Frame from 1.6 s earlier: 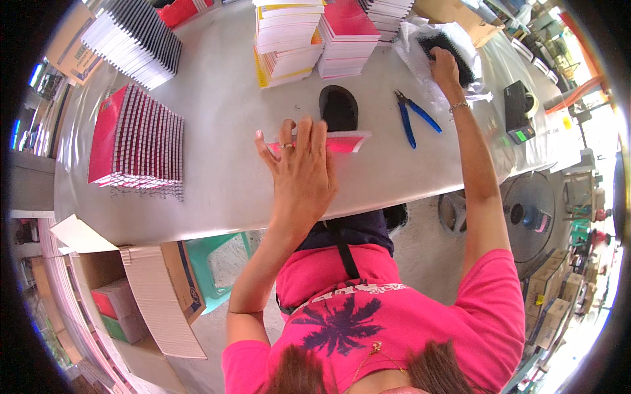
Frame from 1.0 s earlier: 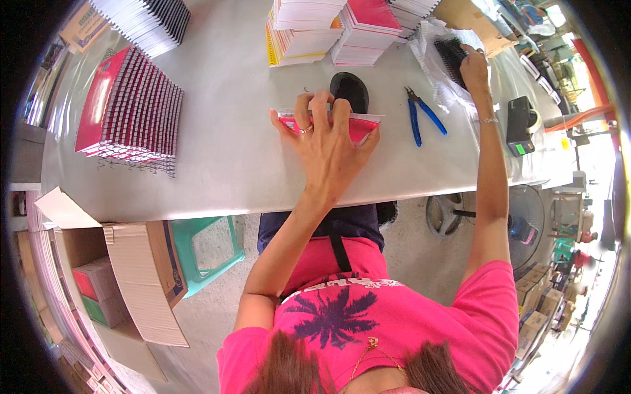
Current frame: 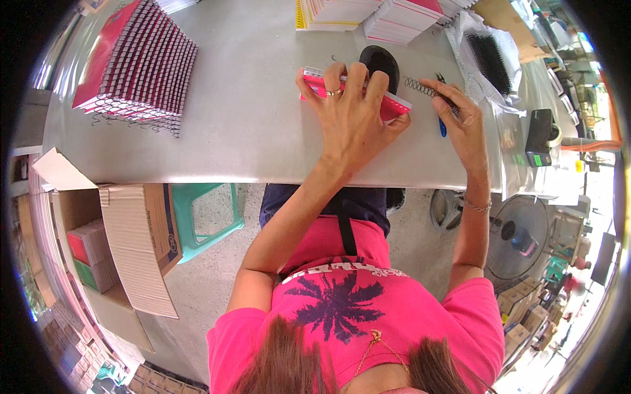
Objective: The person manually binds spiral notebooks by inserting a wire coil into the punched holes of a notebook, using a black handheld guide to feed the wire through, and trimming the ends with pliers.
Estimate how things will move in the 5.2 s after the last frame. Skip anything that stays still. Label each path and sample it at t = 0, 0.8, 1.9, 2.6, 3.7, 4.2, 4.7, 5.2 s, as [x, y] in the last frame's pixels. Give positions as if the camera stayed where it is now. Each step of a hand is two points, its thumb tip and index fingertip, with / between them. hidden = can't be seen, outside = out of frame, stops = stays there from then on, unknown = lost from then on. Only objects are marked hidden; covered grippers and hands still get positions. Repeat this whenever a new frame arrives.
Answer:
pink-red notebook: [355, 97] [355, 97] [367, 95] [334, 105] [335, 110] [332, 107] [340, 117] [340, 115]
black wire coil: [430, 93] [434, 107] [435, 99] [406, 157] [400, 139] [395, 156] [401, 160] [399, 154]
black handheld guide: [380, 66] [380, 66] [380, 66] [375, 73] [388, 100] [376, 109] [371, 119] [390, 115]
left hand: [398, 112]/[382, 85] [393, 108]/[380, 88] [378, 93]/[358, 53] [354, 119]/[313, 71] [351, 121]/[309, 68] [354, 126]/[307, 52] [360, 137]/[310, 60] [362, 133]/[316, 58]
right hand: [433, 99]/[424, 85] [423, 110]/[418, 98] [410, 92]/[412, 89] [373, 97]/[373, 64] [386, 121]/[383, 98] [383, 134]/[374, 117] [391, 139]/[366, 111] [402, 144]/[379, 105]

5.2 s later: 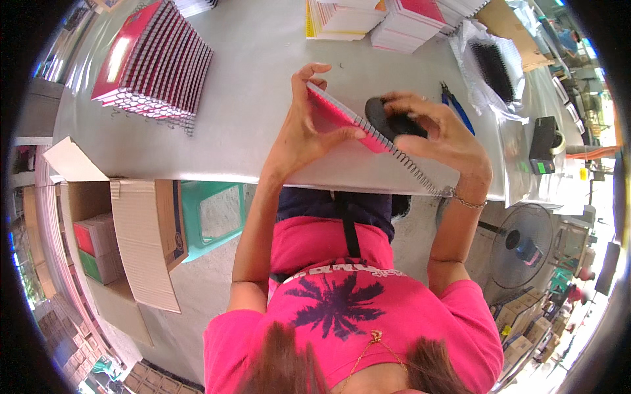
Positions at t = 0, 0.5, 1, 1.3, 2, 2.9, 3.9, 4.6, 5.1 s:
black wire coil: [402, 158] [399, 155] [392, 152] [389, 146] [393, 140] [400, 132] [399, 120] [395, 118] [397, 125]
black handheld guide: [392, 119] [389, 101] [383, 100] [372, 98] [366, 92] [379, 96] [373, 90] [383, 89] [360, 95]
left hand: [367, 137]/[325, 66] [365, 138]/[328, 72] [362, 143]/[326, 78] [360, 141]/[324, 80] [359, 130]/[323, 69] [347, 115]/[327, 90] [346, 110]/[323, 90] [336, 104]/[323, 90] [330, 103]/[317, 89]
right hand: [404, 147]/[384, 111] [390, 121]/[379, 94] [376, 126]/[371, 92] [370, 132]/[364, 99] [362, 114]/[358, 88] [387, 111]/[372, 91] [375, 118]/[366, 93] [399, 104]/[375, 85] [377, 108]/[361, 89]

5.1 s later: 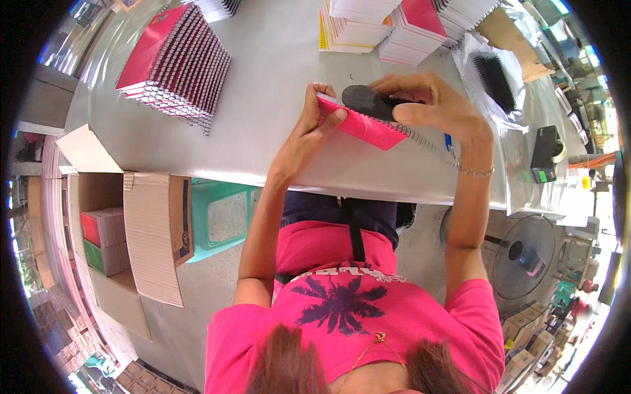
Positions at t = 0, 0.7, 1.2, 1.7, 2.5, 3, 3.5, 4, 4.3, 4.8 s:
pink-red notebook: [362, 124] [351, 119] [346, 115] [340, 113] [344, 114] [346, 106] [352, 101] [352, 102] [356, 106] [360, 106]
black wire coil: [406, 132] [396, 114] [395, 107] [386, 110] [388, 103] [387, 102] [392, 96] [394, 94] [402, 97] [405, 96]
black handheld guide: [373, 103] [394, 81] stops
left hand: [345, 109]/[333, 95] [338, 111]/[327, 92] [337, 111]/[332, 92] outside/[480, 375] [536, 318]/[565, 323] [460, 337]/[486, 348] [331, 97]/[325, 57] [341, 97]/[335, 87] stops
right hand: [389, 114]/[374, 96] [358, 109]/[359, 103] [351, 107]/[351, 96] [346, 105]/[344, 96] [348, 105]/[347, 96] [353, 99]/[351, 88] [357, 89]/[355, 83] [357, 93]/[355, 85] [365, 96]/[362, 87] [369, 98]/[366, 92]

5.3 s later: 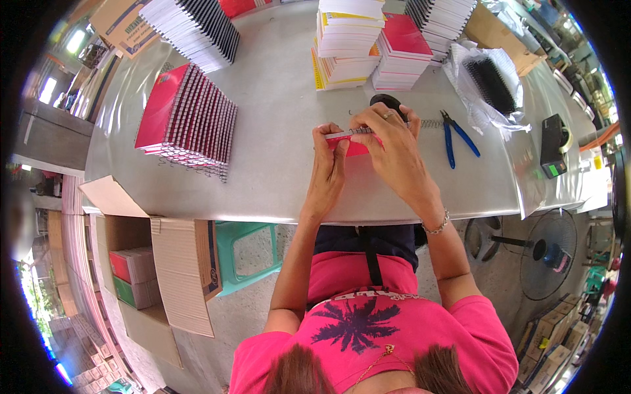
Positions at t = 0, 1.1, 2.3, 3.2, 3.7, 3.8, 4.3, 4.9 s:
pink-red notebook: [357, 144] [357, 156] [362, 151] [370, 146] [367, 145] [367, 145] [374, 146] [139, 85]
black wire coil: [396, 126] [389, 154] [373, 139] [374, 131] [370, 130] [370, 130] [371, 132] [110, 90]
black handheld guide: [386, 107] [386, 118] [378, 116] [360, 116] stops
blue-handled pliers: [456, 135] [456, 135] [456, 135] [352, 181] [346, 180] [346, 180] [370, 201] [452, 126]
left hand: [343, 140]/[335, 130] [331, 152]/[329, 147] [337, 146]/[338, 134] [341, 150]/[342, 135] [333, 155]/[338, 141] [333, 156]/[337, 143] [339, 161]/[341, 144] [103, 106]/[107, 104]
right hand: [357, 133]/[356, 131] [389, 140]/[376, 107] [385, 121]/[387, 98] [350, 182]/[352, 161] [345, 182]/[345, 161] [346, 183]/[345, 163] [359, 172]/[350, 166] [443, 121]/[442, 112]

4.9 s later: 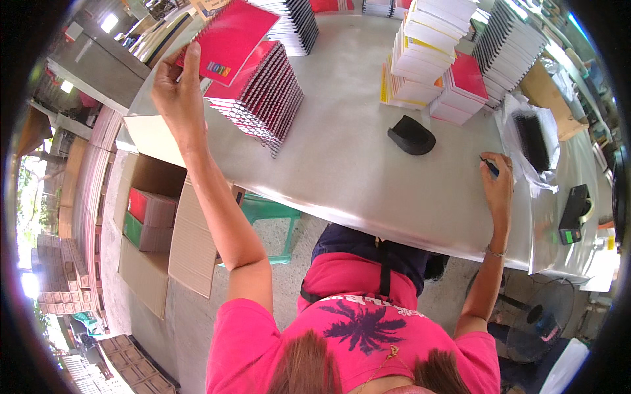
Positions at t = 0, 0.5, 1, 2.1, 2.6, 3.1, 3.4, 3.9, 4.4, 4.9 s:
pink-red notebook: [229, 41] [245, 62] [238, 64] stops
black wire coil: [200, 34] [266, 65] [256, 69] stops
black handheld guide: [412, 136] [412, 136] [412, 136] [412, 136] [412, 136] [412, 136] [412, 136] [412, 136] [412, 136] [434, 144]
pink-red notebook: [468, 77] [468, 77] [478, 75] [406, 173] [404, 174] [404, 172] [404, 171] [403, 166] [398, 164] [371, 166]
black wire coil: hidden hidden hidden hidden [479, 170] [461, 195] [465, 193] [466, 185] [456, 183] [441, 200]
left hand: [192, 45]/[193, 45] [215, 70]/[214, 76] [300, 75]/[292, 67] [403, 185]/[410, 173] [426, 189]/[412, 170] [427, 188]/[415, 166] [426, 185]/[414, 167] [418, 173]/[413, 158] [409, 173]/[390, 150] [387, 181]/[364, 150]
right hand: [484, 163]/[486, 155] [495, 102]/[501, 94] [479, 85]/[484, 88] [523, 135]/[523, 133] [475, 172]/[469, 162] [451, 194]/[447, 185] [447, 184]/[448, 183] [440, 176]/[441, 170] [430, 177]/[431, 170] [437, 164]/[442, 147]

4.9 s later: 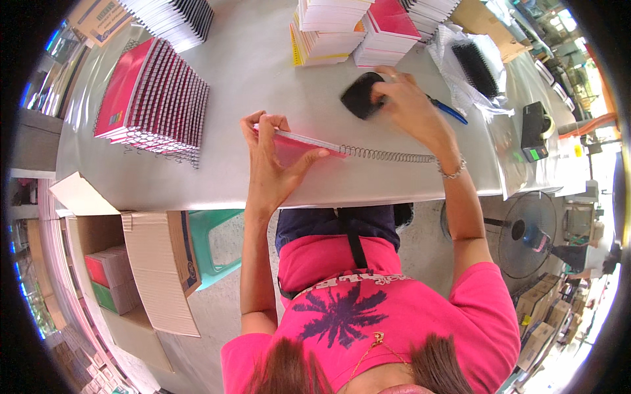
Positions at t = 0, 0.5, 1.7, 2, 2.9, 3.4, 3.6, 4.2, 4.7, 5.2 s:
black handheld guide: [365, 96] [389, 149] [366, 144] [361, 112] [351, 117] [336, 123] [345, 117] [321, 122] [344, 128] [352, 125]
pink-red notebook: [300, 145] [323, 146] [318, 146] [318, 146] [322, 146] [322, 147] [322, 140] [322, 143] [327, 150] [334, 152]
black wire coil: [391, 156] [400, 170] [379, 169] [372, 161] [374, 164] [359, 159] [360, 148] [363, 155] [364, 161] [375, 157]
left hand: [324, 153]/[287, 127] [344, 155]/[304, 119] [336, 158]/[295, 119] [334, 158]/[295, 123] [336, 157]/[299, 120] [334, 157]/[298, 120] [329, 143]/[291, 106] [322, 142]/[296, 104] [327, 150]/[303, 107] [326, 147]/[305, 106]
right hand: [373, 115]/[375, 96] [417, 167]/[387, 151] [397, 162]/[365, 145] [358, 133]/[354, 120] [353, 124]/[349, 121] [340, 132]/[337, 124] [338, 134]/[338, 118] [331, 122]/[324, 119] [368, 125]/[343, 118] [376, 130]/[353, 123]

